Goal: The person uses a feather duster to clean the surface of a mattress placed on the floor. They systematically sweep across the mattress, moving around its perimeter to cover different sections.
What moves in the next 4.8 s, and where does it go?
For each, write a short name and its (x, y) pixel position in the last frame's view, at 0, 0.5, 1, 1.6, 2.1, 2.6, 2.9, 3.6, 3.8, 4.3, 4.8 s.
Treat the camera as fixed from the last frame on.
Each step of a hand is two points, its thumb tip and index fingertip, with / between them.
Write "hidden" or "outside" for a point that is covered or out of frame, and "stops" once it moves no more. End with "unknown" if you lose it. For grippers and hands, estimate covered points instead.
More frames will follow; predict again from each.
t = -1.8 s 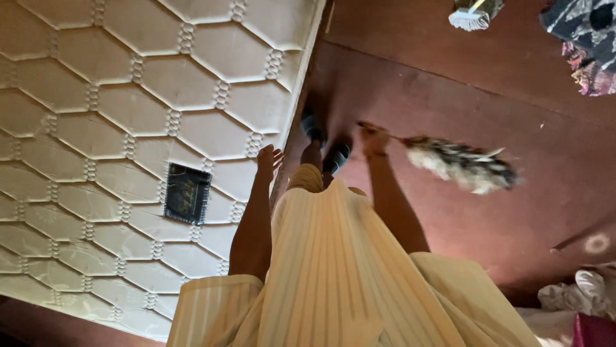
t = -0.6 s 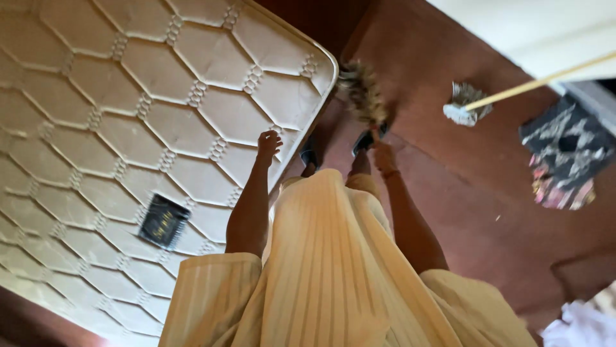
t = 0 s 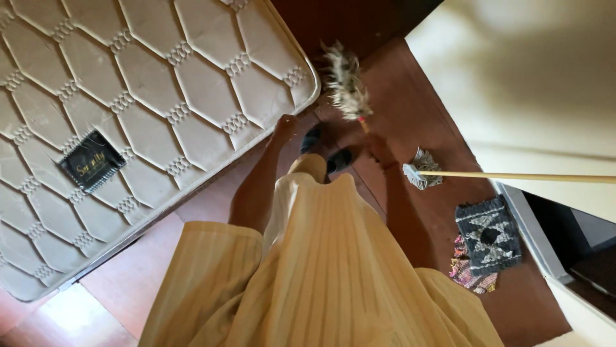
feather duster: (350, 93) (421, 42) (412, 49) (321, 62) outside outside outside outside outside outside outside
left hand: (297, 122)/(295, 120) (291, 114)/(285, 113) (300, 109)/(296, 110) (304, 97)/(302, 103) (313, 88)/(312, 94) (292, 81)/(295, 90) (270, 59)/(272, 69) (255, 22)/(259, 33) (247, 2)/(251, 15) outside outside
right hand: (367, 147)/(362, 143) (390, 108)/(387, 106) (370, 112)/(366, 113) (341, 95)/(343, 103) (379, 6)/(379, 11) outside (302, 28)/(301, 30) outside/(284, 1) outside outside outside

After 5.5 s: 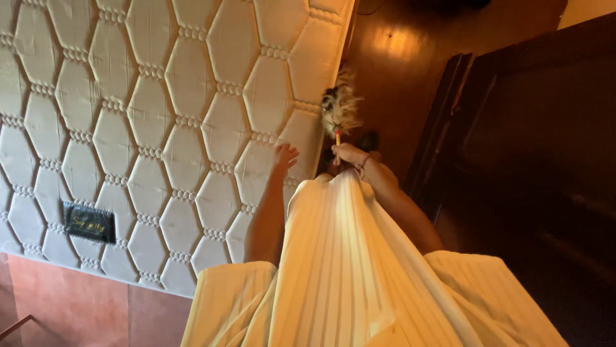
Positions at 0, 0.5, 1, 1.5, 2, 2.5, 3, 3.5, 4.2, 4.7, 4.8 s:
feather duster: (340, 109) (355, 71) (429, 11) outside outside outside outside outside outside outside outside
left hand: (288, 139)/(288, 140) (287, 128)/(287, 131) (303, 82)/(307, 81) (313, 66)/(310, 72) outside/(298, 3) (290, 18)/(289, 25) outside outside outside outside outside
right hand: (333, 146)/(333, 153) (347, 108)/(347, 114) (379, 51)/(377, 57) outside/(377, 4) outside outside outside outside outside outside outside

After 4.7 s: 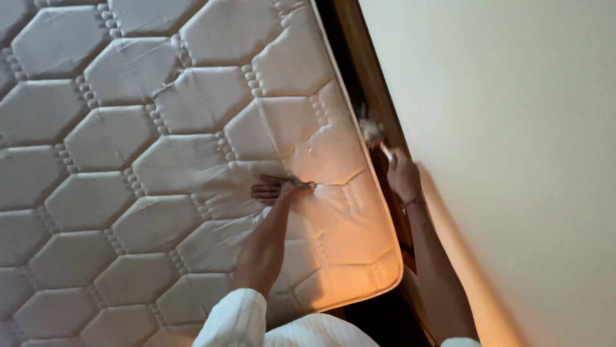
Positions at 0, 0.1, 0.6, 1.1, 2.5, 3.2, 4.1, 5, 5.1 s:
feather duster: (372, 131) (359, 77) (357, 92) (361, 103) (395, 192) (413, 158) (423, 274) (401, 178) (406, 168)
left hand: (289, 174)/(258, 176) (297, 171)/(257, 179) (293, 174)/(260, 181) (304, 173)/(259, 177) (290, 232)/(276, 204) (280, 241)/(266, 229) (274, 259)/(263, 249) (256, 262)/(248, 252) (257, 262)/(247, 253)
right hand: (394, 157)/(389, 157) (386, 128)/(383, 124) (377, 123)/(372, 117) (380, 138)/(376, 134) (421, 225)/(418, 216) (435, 232)/(433, 220) (408, 334)/(412, 323) (426, 224)/(421, 210) (432, 231)/(426, 216)

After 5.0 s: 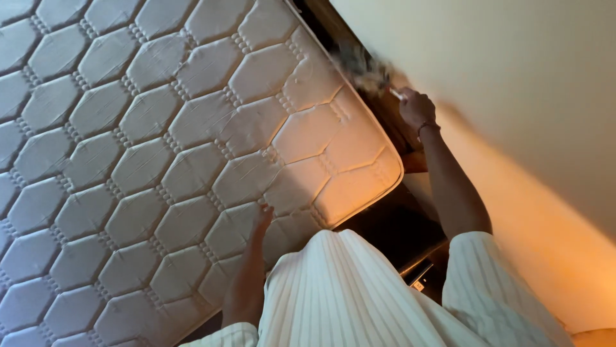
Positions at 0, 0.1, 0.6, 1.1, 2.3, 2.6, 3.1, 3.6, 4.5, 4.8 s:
feather duster: (367, 74) (365, 58) (372, 89) (392, 119) (416, 154) (418, 212) (413, 155) (412, 173) (432, 168) (426, 165)
left hand: (275, 203)/(267, 200) (276, 203)/(267, 201) (272, 203)/(267, 199) (275, 202)/(271, 199) (275, 205)/(271, 199) (275, 211)/(271, 208) (280, 209)/(275, 203) (274, 217)/(272, 213) (272, 209)/(269, 205) (272, 207)/(271, 211)
right hand: (400, 105)/(394, 98) (404, 105)/(397, 98) (415, 126)/(409, 119) (433, 144)/(429, 141) (447, 203)/(445, 195) (436, 232)/(435, 228) (439, 207)/(440, 203) (436, 215)/(440, 218) (462, 234)/(459, 233) (460, 222)/(459, 221)

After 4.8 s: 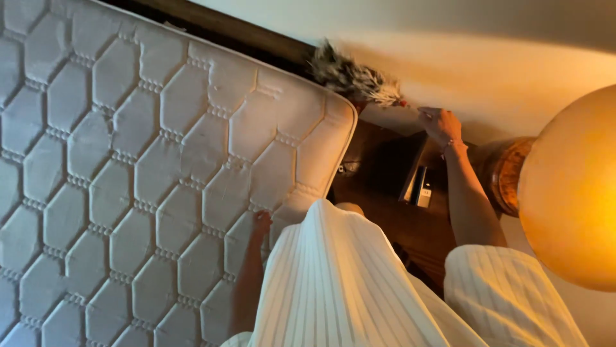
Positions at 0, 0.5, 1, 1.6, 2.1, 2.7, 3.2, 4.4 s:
feather duster: (366, 84) (401, 112) (381, 84) (379, 96) (348, 88) (391, 124) (340, 106) (293, 56)
left hand: (264, 204)/(265, 208) (263, 207)/(266, 213) (265, 212)/(262, 213) (267, 213)/(268, 220) (270, 213)/(272, 215) (278, 217)/(273, 216) (266, 216)/(263, 215) (268, 212)/(266, 212)
right hand: (423, 113)/(422, 113) (435, 110)/(434, 111) (433, 107)/(434, 107) (429, 120)/(431, 119) (367, 143)/(366, 131) (381, 179)/(383, 170) (379, 150)/(375, 145) (331, 47)/(325, 50)

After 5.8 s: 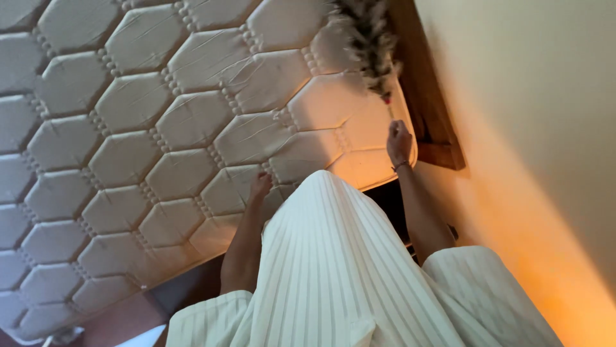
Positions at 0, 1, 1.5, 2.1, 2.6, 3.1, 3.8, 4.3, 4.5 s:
feather duster: (373, 56) (390, 154) (241, 191) (227, 154) (285, 62) (215, 155) (235, 107) (144, 249) (127, 183)
left hand: (273, 168)/(269, 168) (264, 188)/(262, 185) (237, 230)/(233, 229) (235, 247)/(234, 246) (245, 248)/(244, 247) (226, 263)/(224, 258) (205, 302)/(210, 295) (187, 293)/(192, 287) (170, 284)/(175, 279)
right hand: (392, 122)/(389, 128) (367, 201)/(355, 205) (307, 198)/(306, 197) (286, 175)/(285, 174) (327, 132)/(320, 126) (271, 201)/(268, 198) (262, 157)/(264, 156) (193, 236)/(204, 233) (203, 210)/(199, 204)

